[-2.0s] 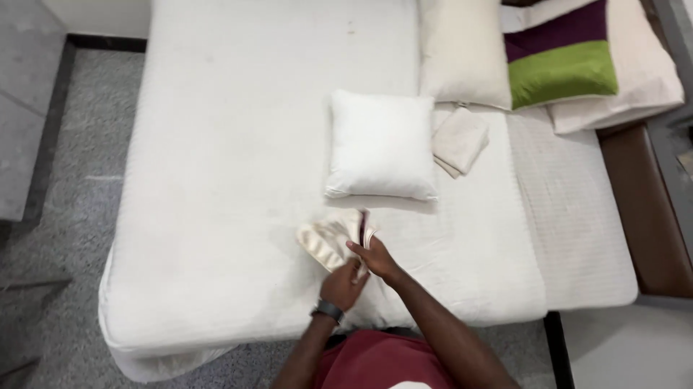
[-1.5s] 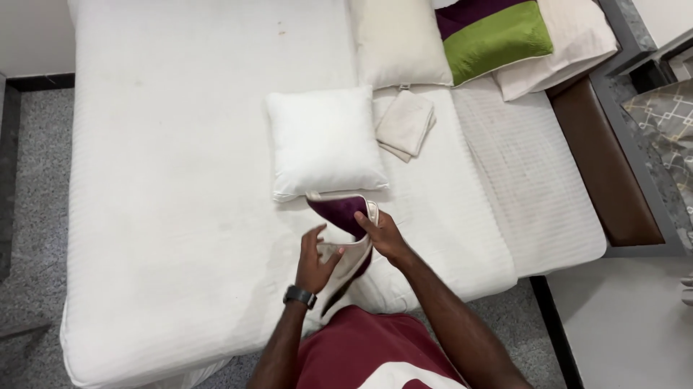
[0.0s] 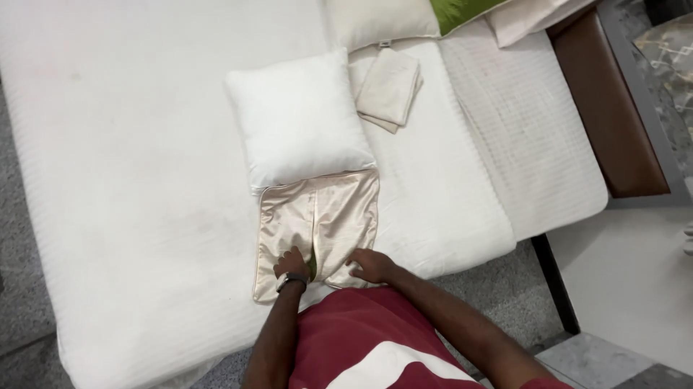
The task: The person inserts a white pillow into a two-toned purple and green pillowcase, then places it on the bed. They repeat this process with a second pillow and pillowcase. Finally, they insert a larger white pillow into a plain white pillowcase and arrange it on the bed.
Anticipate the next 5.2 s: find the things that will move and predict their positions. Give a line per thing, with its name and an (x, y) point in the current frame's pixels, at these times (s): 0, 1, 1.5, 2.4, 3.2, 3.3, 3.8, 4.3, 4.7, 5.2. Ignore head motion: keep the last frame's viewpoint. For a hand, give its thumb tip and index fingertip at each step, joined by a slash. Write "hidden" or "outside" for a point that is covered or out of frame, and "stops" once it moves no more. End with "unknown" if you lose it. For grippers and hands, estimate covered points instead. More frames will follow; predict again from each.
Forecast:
purple and green pillowcase with cream back: (316, 232) (309, 235) (250, 200) (260, 209) (293, 263) (284, 272) (241, 205) (243, 213) stops
small square white pillow: (300, 121) (300, 121) (300, 121) (362, 123) (385, 207) (385, 207) (385, 207) (371, 191) (365, 188) (363, 241)
left hand: (309, 262)/(295, 253) (271, 265)/(257, 258) (296, 259)/(279, 240) (229, 226)/(203, 224) (271, 281)/(263, 258) (253, 289)/(237, 268) (231, 274)/(170, 276) (300, 263)/(291, 257) (357, 227)/(335, 223) (277, 258)/(282, 252)
right hand: (351, 274)/(348, 263) (347, 227)/(349, 222) (282, 140)/(284, 110) (429, 127)/(436, 133) (272, 266)/(263, 259) (279, 261)/(271, 242) (307, 212)/(296, 208) (410, 177)/(439, 171) (390, 144)/(410, 143) (362, 211)/(374, 197)

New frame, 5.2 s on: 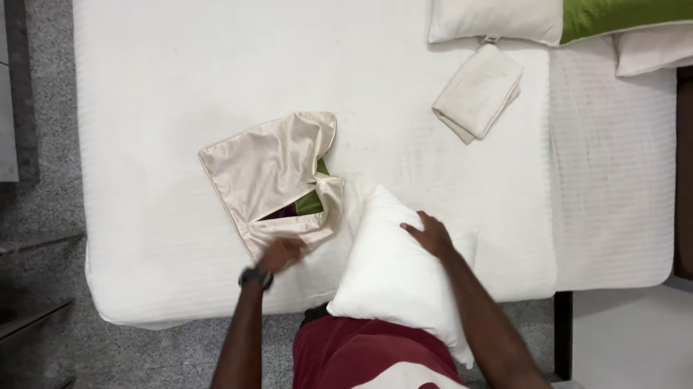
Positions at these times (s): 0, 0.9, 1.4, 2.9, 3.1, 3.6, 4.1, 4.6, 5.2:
purple and green pillowcase with cream back: (274, 182) (318, 205) (332, 213) (307, 213) (307, 198) (337, 144) (311, 196) (297, 219) (293, 210)
small square white pillow: (398, 270) (400, 312) (393, 298) (375, 252) (380, 263) (425, 323) (359, 343) (318, 344) (335, 318)
left hand: (301, 253)/(306, 247) (334, 251)/(332, 241) (329, 276)/(318, 265) (297, 274)/(292, 259) (316, 231)/(304, 216) (312, 194)/(316, 185) (300, 240)/(270, 217) (266, 239)/(259, 236) (288, 283)/(279, 284)
right hand: (400, 227)/(416, 213) (368, 242)/(377, 214) (399, 227)/(412, 214) (426, 197)/(447, 189) (421, 205)/(419, 201) (335, 326)/(340, 311) (313, 287)/(316, 271) (330, 310)/(329, 306) (373, 239)/(370, 238)

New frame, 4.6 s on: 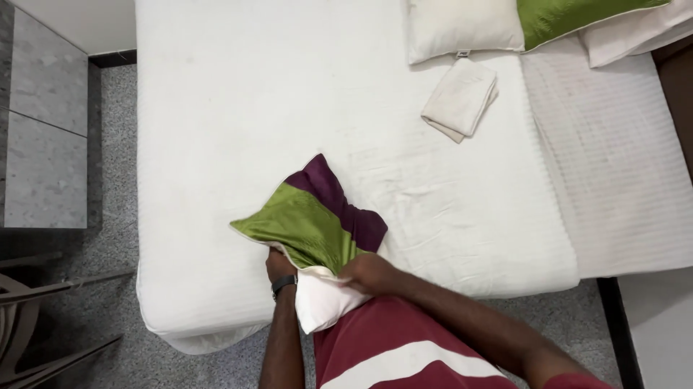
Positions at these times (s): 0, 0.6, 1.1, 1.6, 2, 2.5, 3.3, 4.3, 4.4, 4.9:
purple and green pillowcase with cream back: (312, 218) (308, 210) (328, 232) (308, 149) (301, 163) (295, 178) (277, 224) (284, 227) (283, 225) (297, 178)
small square white pillow: (327, 299) (338, 281) (360, 288) (342, 212) (331, 222) (334, 227) (332, 259) (327, 264) (330, 262) (314, 257)
left hand: (286, 239)/(281, 240) (305, 267)/(297, 269) (342, 294)/(321, 268) (328, 241)/(301, 213) (296, 227)/(287, 233) (302, 249)/(305, 264) (323, 274)/(260, 271) (356, 282)/(316, 245) (355, 284)/(320, 244) (294, 264)/(273, 226)
right hand: (343, 286)/(342, 284) (382, 230)/(380, 230) (387, 247)/(389, 237) (333, 245)/(341, 225) (321, 246)/(317, 213) (295, 224)/(289, 204) (345, 224)/(338, 211) (355, 221)/(353, 211) (351, 219)/(365, 213) (312, 261)/(323, 266)

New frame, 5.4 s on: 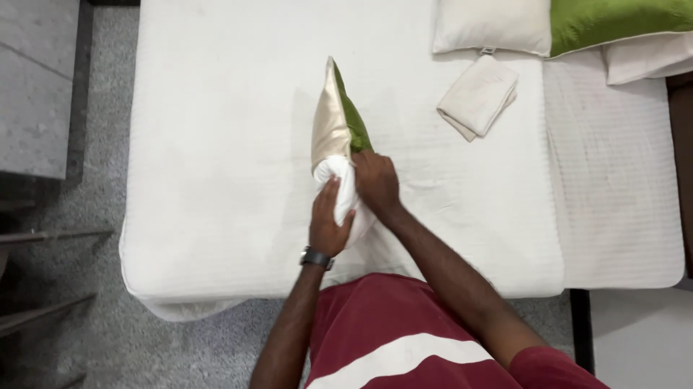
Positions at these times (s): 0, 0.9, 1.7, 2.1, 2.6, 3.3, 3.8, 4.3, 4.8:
purple and green pillowcase with cream back: (337, 124) (358, 151) (368, 158) (388, 157) (353, 147) (297, 150) (294, 150) (289, 156) (286, 187)
small square white pillow: (341, 194) (393, 195) (389, 200) (384, 214) (362, 206) (313, 190) (338, 181) (323, 165) (290, 203)
left hand: (353, 210)/(336, 179) (318, 191)/(305, 175) (354, 174)/(355, 172) (359, 184)/(356, 181) (356, 177)/(348, 166) (280, 195)/(268, 179) (308, 201)/(303, 192) (306, 198)/(305, 203) (289, 235)/(286, 243)
right hand: (355, 168)/(352, 151) (430, 208)/(435, 200) (383, 201)/(408, 167) (379, 219)/(406, 177) (354, 217)/(356, 183) (324, 193)/(321, 159) (348, 240)/(354, 208) (325, 191)/(321, 188) (312, 268)/(297, 248)

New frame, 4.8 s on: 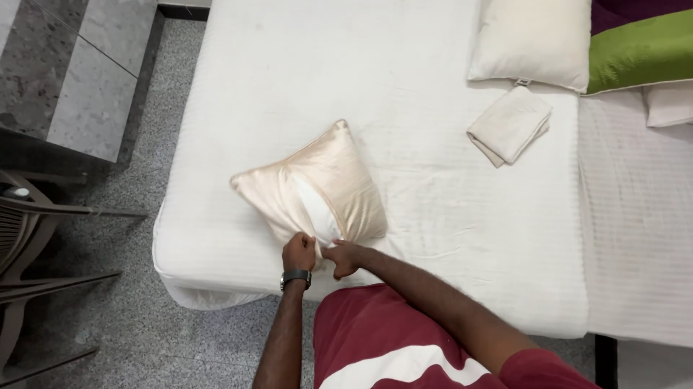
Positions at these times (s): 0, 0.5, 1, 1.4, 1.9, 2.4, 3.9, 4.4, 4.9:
purple and green pillowcase with cream back: (316, 192) (344, 206) (365, 215) (375, 203) (409, 182) (439, 169) (404, 191) (406, 191) (409, 180)
small square white pillow: (318, 209) (351, 219) (375, 235) (377, 217) (405, 203) (442, 185) (385, 207) stops
left hand: (314, 237)/(310, 245) (336, 244)/(313, 220) (353, 260)/(341, 226) (341, 230)/(334, 223) (404, 204)/(398, 200) (369, 177)/(379, 189) (393, 247)/(363, 215) (370, 225)/(358, 222) (357, 223)/(360, 220)
right hand: (332, 273)/(320, 253) (389, 236)/(404, 235) (429, 226)/(434, 219) (416, 197)/(414, 206) (418, 188)/(428, 167) (471, 202)/(509, 190) (414, 174)/(416, 177) (409, 175)/(417, 177) (387, 194)/(392, 187)

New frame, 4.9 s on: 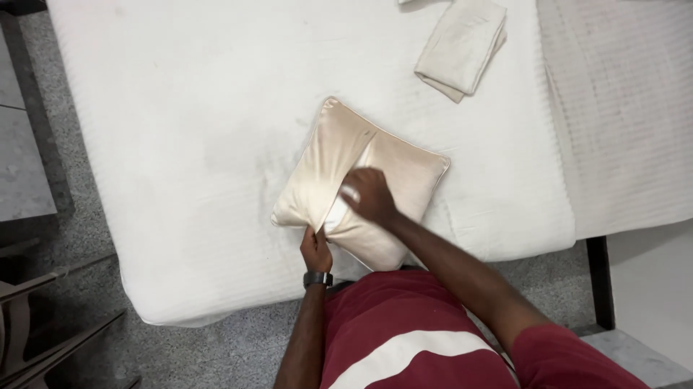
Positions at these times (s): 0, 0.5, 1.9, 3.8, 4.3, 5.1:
purple and green pillowcase with cream back: (357, 182) (363, 198) (350, 209) (164, 144) stops
small square white pillow: (344, 201) (372, 194) hidden hidden hidden hidden
large off-white pillow: outside outside outside outside outside (387, 165)
left hand: (321, 227)/(323, 220) (342, 218)/(350, 229) (362, 224)/(318, 204) unknown
right hand: (340, 195)/(343, 185) (359, 239)/(363, 234) (385, 237)/(401, 187) outside (548, 161)/(543, 156) (416, 236)/(415, 236)

